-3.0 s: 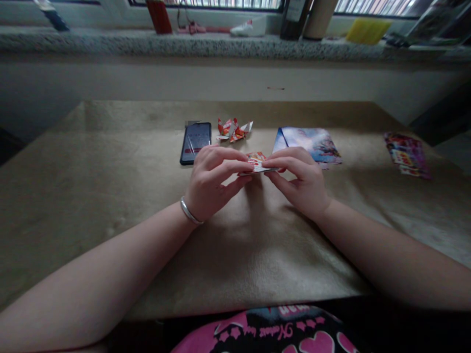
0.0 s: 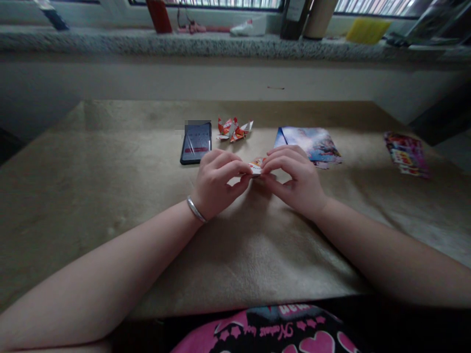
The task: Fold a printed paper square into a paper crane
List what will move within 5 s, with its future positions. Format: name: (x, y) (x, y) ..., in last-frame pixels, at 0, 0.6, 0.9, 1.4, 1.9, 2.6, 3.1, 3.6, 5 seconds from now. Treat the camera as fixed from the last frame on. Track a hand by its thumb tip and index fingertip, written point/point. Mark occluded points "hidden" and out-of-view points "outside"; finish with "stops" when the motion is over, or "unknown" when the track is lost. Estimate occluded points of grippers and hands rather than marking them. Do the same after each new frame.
left hand: (251, 174)/(249, 176) (256, 180)/(254, 180) (259, 181)/(254, 184) (257, 181)/(251, 185) (253, 180)/(249, 184) (253, 179)/(249, 180) (246, 177)/(245, 178) (243, 169)/(244, 169) (228, 169)/(231, 152)
right hand: (264, 176)/(263, 177) (261, 179)/(259, 182) (265, 180)/(263, 183) (268, 179)/(266, 181) (269, 178)/(266, 179) (268, 177)/(267, 179) (270, 177)/(269, 178) (272, 172)/(271, 173) (266, 176)/(275, 169)

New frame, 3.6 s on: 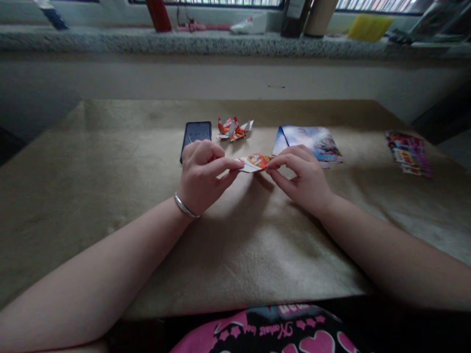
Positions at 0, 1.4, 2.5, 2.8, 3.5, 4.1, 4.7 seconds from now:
left hand: (240, 167)/(241, 167) (226, 167)/(228, 151) (240, 176)/(252, 171) (238, 178)/(248, 170) (245, 184)/(243, 184) (245, 185)/(243, 185) (241, 183)/(247, 182)
right hand: (270, 170)/(269, 171) (264, 175)/(273, 168) (264, 178)/(264, 178) (272, 176)/(270, 174) (275, 177)/(272, 178) (273, 173)/(265, 170) (267, 167)/(267, 160)

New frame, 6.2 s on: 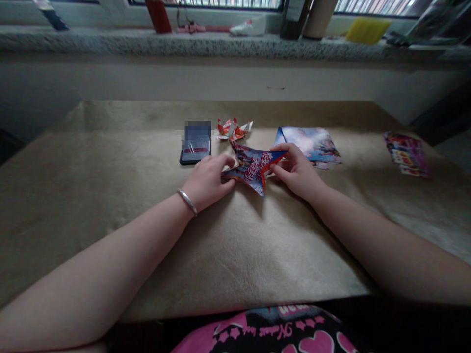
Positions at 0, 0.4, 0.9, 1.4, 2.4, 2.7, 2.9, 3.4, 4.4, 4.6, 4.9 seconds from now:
left hand: (233, 180)/(233, 167) (237, 179)/(233, 163) (238, 168)/(229, 157) (238, 170)/(232, 148) (232, 167)/(232, 157) (234, 167)/(223, 153) (237, 169)/(235, 157) (236, 167)/(237, 164) (243, 173)/(245, 169) (245, 177)/(245, 169) (248, 177)/(248, 168)
right hand: (269, 168)/(274, 153) (272, 163)/(278, 151) (269, 168)/(270, 153) (269, 166)/(269, 164) (262, 167)/(264, 154) (261, 169)/(261, 157) (259, 168)/(260, 162) (261, 168)/(259, 164) (257, 169)/(260, 167) stops

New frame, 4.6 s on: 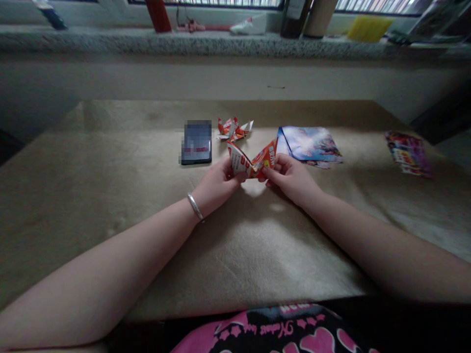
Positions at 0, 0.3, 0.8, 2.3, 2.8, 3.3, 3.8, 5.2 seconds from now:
orange and blue printed origami paper: (253, 166) (252, 166) (252, 164) (254, 164) (255, 167) (254, 173) (254, 177) (257, 178)
left hand: (247, 176)/(247, 168) (250, 176)/(249, 167) (254, 179)/(251, 169) (250, 188)/(254, 175) (256, 174)/(251, 172) (258, 174)/(248, 172) (260, 177)/(251, 177) (254, 182)/(254, 182)
right hand: (259, 169)/(263, 167) (256, 170)/(263, 168) (252, 176)/(257, 169) (255, 189)/(250, 172) (253, 176)/(256, 171) (255, 176)/(257, 173) (253, 182)/(260, 180) (264, 182)/(261, 182)

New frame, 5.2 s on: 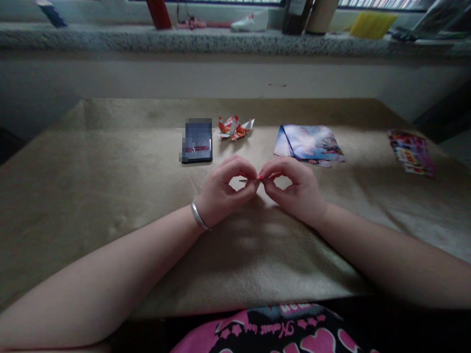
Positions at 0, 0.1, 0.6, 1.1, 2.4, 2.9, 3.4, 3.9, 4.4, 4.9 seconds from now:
orange and blue printed origami paper: (258, 178) (258, 179) (257, 179) (256, 175) (254, 174) (254, 172) stops
left hand: (255, 182)/(255, 183) (255, 183)/(255, 182) (254, 182)/(253, 181) (256, 179)/(253, 175) (252, 179)/(248, 164) (248, 180)/(252, 176) (242, 185)/(251, 184) (240, 188)/(250, 184) (239, 187)/(250, 181) (241, 188)/(250, 179)
right hand: (265, 183)/(262, 183) (265, 184)/(263, 186) (260, 182)/(259, 182) (255, 182)/(259, 175) (253, 180)/(259, 158) (253, 182)/(254, 173) (257, 187)/(252, 188) (260, 194)/(254, 193) (261, 189)/(254, 188) (262, 185)/(258, 185)

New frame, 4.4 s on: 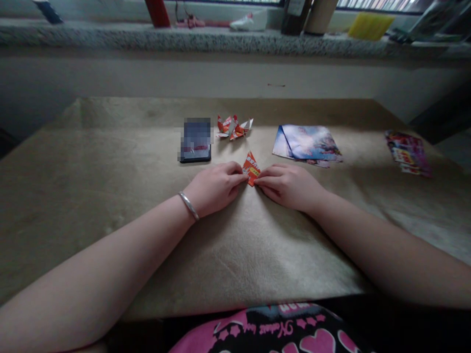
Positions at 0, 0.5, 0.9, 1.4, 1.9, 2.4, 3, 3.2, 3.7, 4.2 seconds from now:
left hand: (238, 186)/(249, 180) (239, 187)/(249, 178) (241, 187)/(252, 179) (233, 189)/(250, 181) (231, 190)/(250, 181) (232, 189)/(250, 181) (238, 188)/(250, 178) (241, 187)/(252, 176) (241, 185)/(251, 176) (248, 188)/(256, 172)
right hand: (260, 187)/(252, 187) (260, 183)/(257, 184) (260, 184)/(247, 181) (259, 181)/(244, 171) (254, 180)/(242, 167) (250, 174)/(240, 161) (263, 180)/(253, 171) (268, 175)/(262, 175) (267, 173)/(267, 168) (262, 179)/(255, 170)

